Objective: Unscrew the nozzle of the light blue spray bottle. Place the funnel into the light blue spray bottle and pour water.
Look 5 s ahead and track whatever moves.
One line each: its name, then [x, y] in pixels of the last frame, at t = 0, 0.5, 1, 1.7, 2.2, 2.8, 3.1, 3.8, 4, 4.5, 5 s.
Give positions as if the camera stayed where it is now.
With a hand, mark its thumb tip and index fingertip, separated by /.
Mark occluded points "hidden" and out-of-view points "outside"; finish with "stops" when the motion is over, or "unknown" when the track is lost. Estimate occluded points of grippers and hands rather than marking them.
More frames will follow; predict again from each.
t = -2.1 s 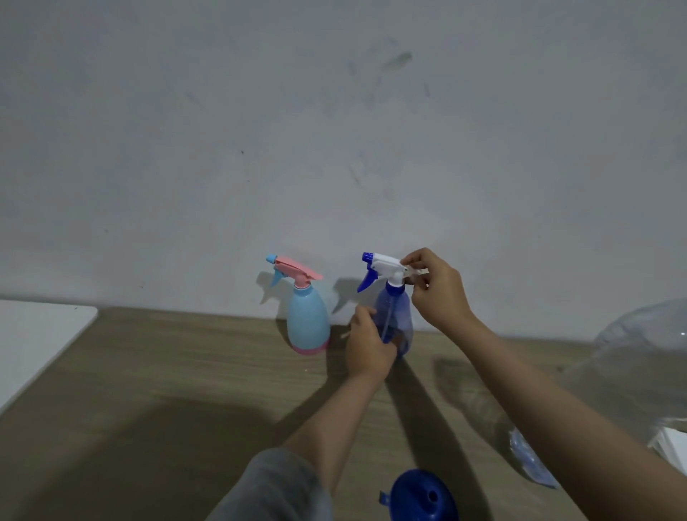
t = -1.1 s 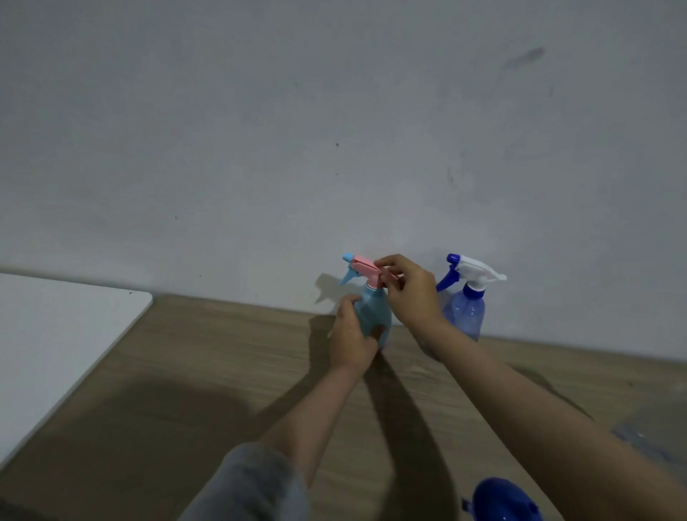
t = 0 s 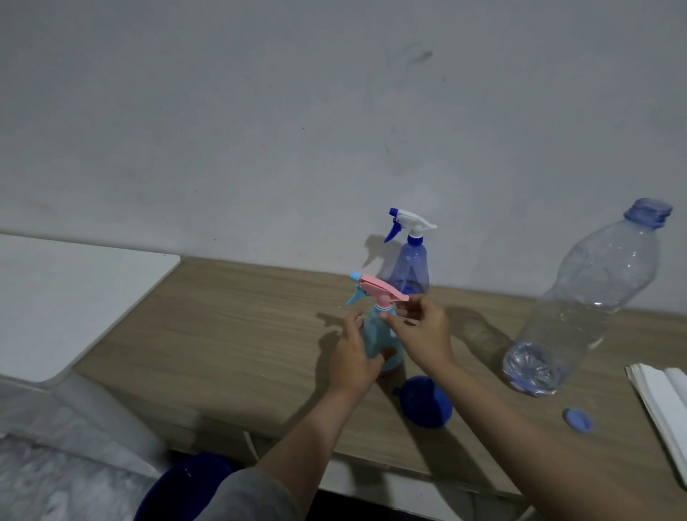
pink and light blue spray nozzle: [379, 290] [380, 290] [380, 288] [380, 288] [379, 290] [379, 291] [382, 261] [455, 291] [461, 335] [456, 350] [453, 360]
left hand: [385, 352]/[362, 312] [386, 351]/[356, 305] [387, 348]/[357, 302] [386, 347]/[360, 307] [384, 348]/[368, 314] [387, 346]/[368, 312] [395, 349]/[372, 316] stops
right hand: [381, 312]/[397, 299] [374, 307]/[388, 298] [372, 311]/[390, 299] [375, 310]/[390, 297] [377, 311]/[388, 299] [382, 310]/[383, 295] [385, 286]/[387, 274] [459, 308]/[458, 315] [460, 351]/[461, 358] [458, 353]/[466, 346] [428, 421]/[395, 376]

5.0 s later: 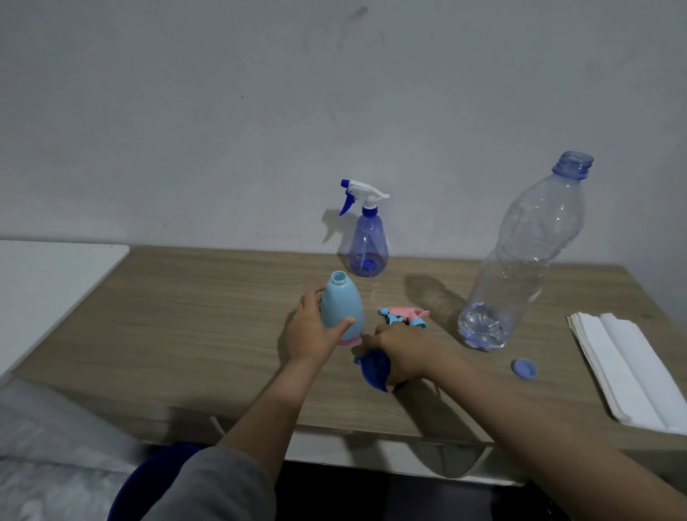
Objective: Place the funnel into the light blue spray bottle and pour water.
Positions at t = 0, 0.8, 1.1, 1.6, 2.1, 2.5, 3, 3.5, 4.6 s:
blue plastic funnel: [377, 367] [350, 253] [339, 248] [337, 260] stops
large clear plastic water bottle: [524, 255] [524, 255] [524, 255] [524, 255] [524, 255] [524, 255] [513, 255] [464, 256] [513, 284]
left hand: [355, 321]/[326, 289] [353, 318]/[324, 290] [354, 318]/[324, 290] [355, 317]/[324, 291] [356, 310]/[310, 287] [362, 270]/[296, 238] [364, 272]/[320, 243] [362, 276]/[322, 243] [355, 276]/[319, 246]
right hand: [387, 385]/[356, 346] [349, 271]/[371, 249] [336, 266]/[358, 247] [333, 288]/[355, 263] [361, 286]/[384, 254] [500, 259]/[563, 238] [487, 239]/[571, 184] [420, 237]/[441, 143] [413, 295]/[367, 241]

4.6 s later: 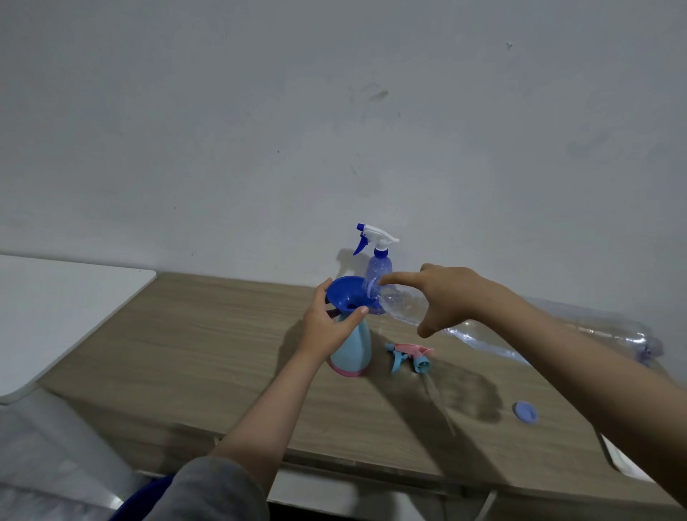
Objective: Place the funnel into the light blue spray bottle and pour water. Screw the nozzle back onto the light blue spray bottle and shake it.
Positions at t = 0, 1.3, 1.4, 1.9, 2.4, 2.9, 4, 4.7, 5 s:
blue plastic funnel: [350, 294] [351, 294] [351, 294] [351, 294] [352, 293] [344, 289] [380, 404] stops
large clear plastic water bottle: [510, 324] [486, 280] [489, 280] [494, 297] [495, 290] stops
left hand: [367, 309]/[335, 280] [366, 308]/[336, 281] [367, 308]/[338, 281] [368, 308]/[337, 280] [370, 324]/[332, 292] [355, 337]/[338, 321] stops
right hand: [419, 328]/[380, 277] [460, 263]/[511, 203] [466, 265]/[527, 213] [469, 280]/[533, 239] [364, 298]/[365, 255] [343, 312]/[328, 268] [365, 416]/[388, 385] [413, 360]/[423, 350] [412, 363]/[418, 350]

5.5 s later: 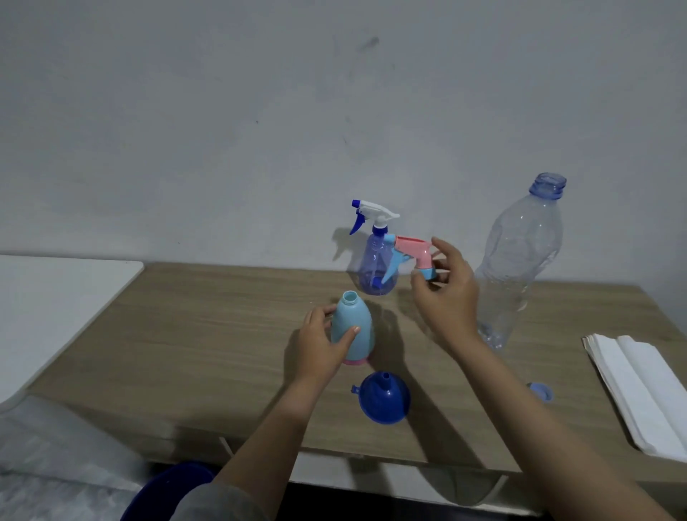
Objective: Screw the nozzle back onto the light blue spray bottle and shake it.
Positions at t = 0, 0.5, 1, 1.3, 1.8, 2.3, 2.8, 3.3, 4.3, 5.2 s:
light blue bottle with pink base: [353, 328] [353, 329] [353, 327] [353, 328] [353, 331] [353, 332] [353, 332] [353, 333] [351, 332] [340, 333]
pink and light blue spray nozzle: [412, 250] [385, 199] [371, 206] [367, 209] [345, 283] [348, 279] [355, 278] stops
left hand: [356, 329]/[336, 309] [356, 328]/[338, 309] [355, 328]/[337, 309] [356, 327]/[337, 310] [353, 329]/[335, 307] [356, 328]/[338, 310] [357, 329]/[337, 309] [355, 329]/[337, 309] [352, 332]/[336, 312] [355, 347]/[336, 310]
right hand: [412, 268]/[429, 240] [373, 223]/[403, 199] [362, 230]/[389, 207] [362, 234]/[386, 207] [343, 303]/[356, 278] [349, 307]/[355, 295] [342, 308]/[355, 291] [351, 306]/[354, 289] [344, 304]/[349, 291] [333, 293]/[367, 272]

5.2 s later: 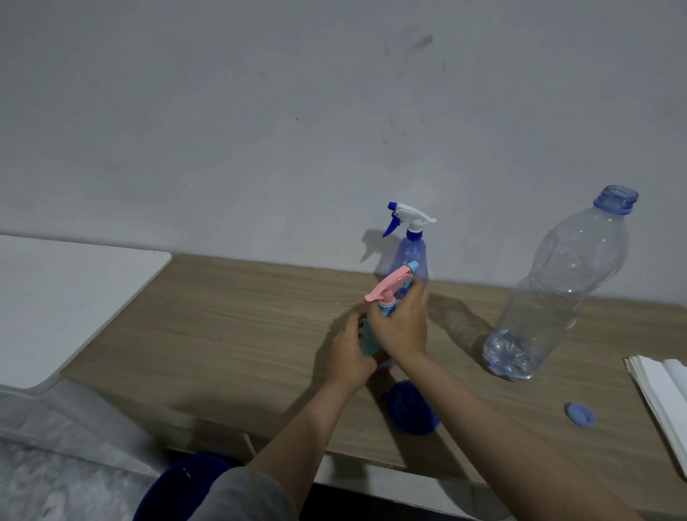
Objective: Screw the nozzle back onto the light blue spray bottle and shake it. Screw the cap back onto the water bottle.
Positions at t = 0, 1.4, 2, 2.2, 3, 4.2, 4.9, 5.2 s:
light blue bottle with pink base: [372, 338] [311, 473] [368, 462] [357, 414] [318, 281] [330, 257] [342, 264] [342, 264]
pink and light blue spray nozzle: [391, 284] [271, 383] [334, 366] [332, 319] [314, 204] [323, 218] [333, 220] [333, 220]
small blue bottle cap: [581, 414] [581, 414] [581, 414] [581, 414] hidden hidden [578, 414] [568, 407]
left hand: [387, 354]/[369, 314] [216, 412]/[183, 389] [251, 408]/[222, 382] [280, 369]/[250, 340] [334, 302]/[303, 256] [340, 270]/[321, 255] [566, 329]/[514, 257] [609, 332]/[543, 262]
right hand: [368, 297]/[403, 277] [262, 395]/[268, 410] [326, 384]/[330, 397] [325, 334]/[330, 349] [303, 196]/[312, 198] [330, 230]/[332, 214] [567, 411]/[574, 401] [562, 412]/[578, 392]

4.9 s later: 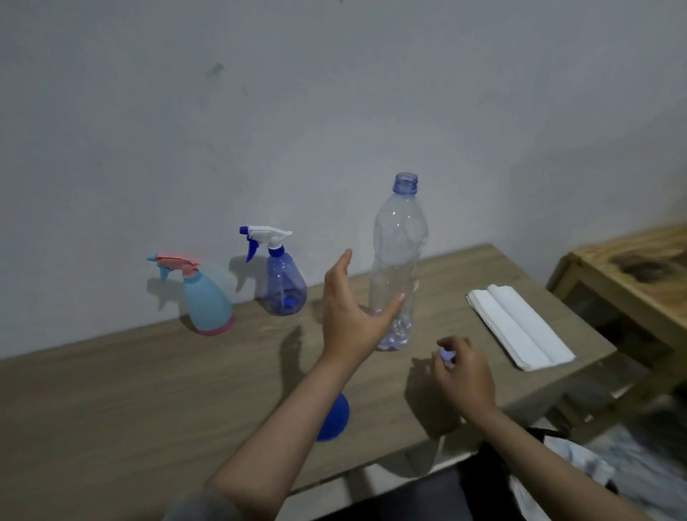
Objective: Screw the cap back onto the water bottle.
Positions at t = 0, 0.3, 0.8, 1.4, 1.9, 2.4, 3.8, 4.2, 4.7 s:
small blue bottle cap: [447, 354] [455, 350] [495, 201] [427, 176] [424, 174] [427, 174] [427, 178] [425, 181] [410, 183]
left hand: [404, 296]/[352, 250] [436, 285]/[377, 246] [413, 281]/[374, 245] [414, 279]/[374, 247] [413, 280]/[374, 247] [412, 281]/[371, 248] [412, 280]/[372, 248] [415, 286]/[374, 247] [350, 427]/[307, 381]
right hand: [436, 357]/[438, 346] [436, 358]/[443, 337] [448, 207]/[467, 202] [399, 184]/[398, 173] [397, 180]/[394, 172] [395, 184]/[397, 182] [396, 184]/[398, 182] [398, 198]/[397, 188] [378, 317]/[410, 268]

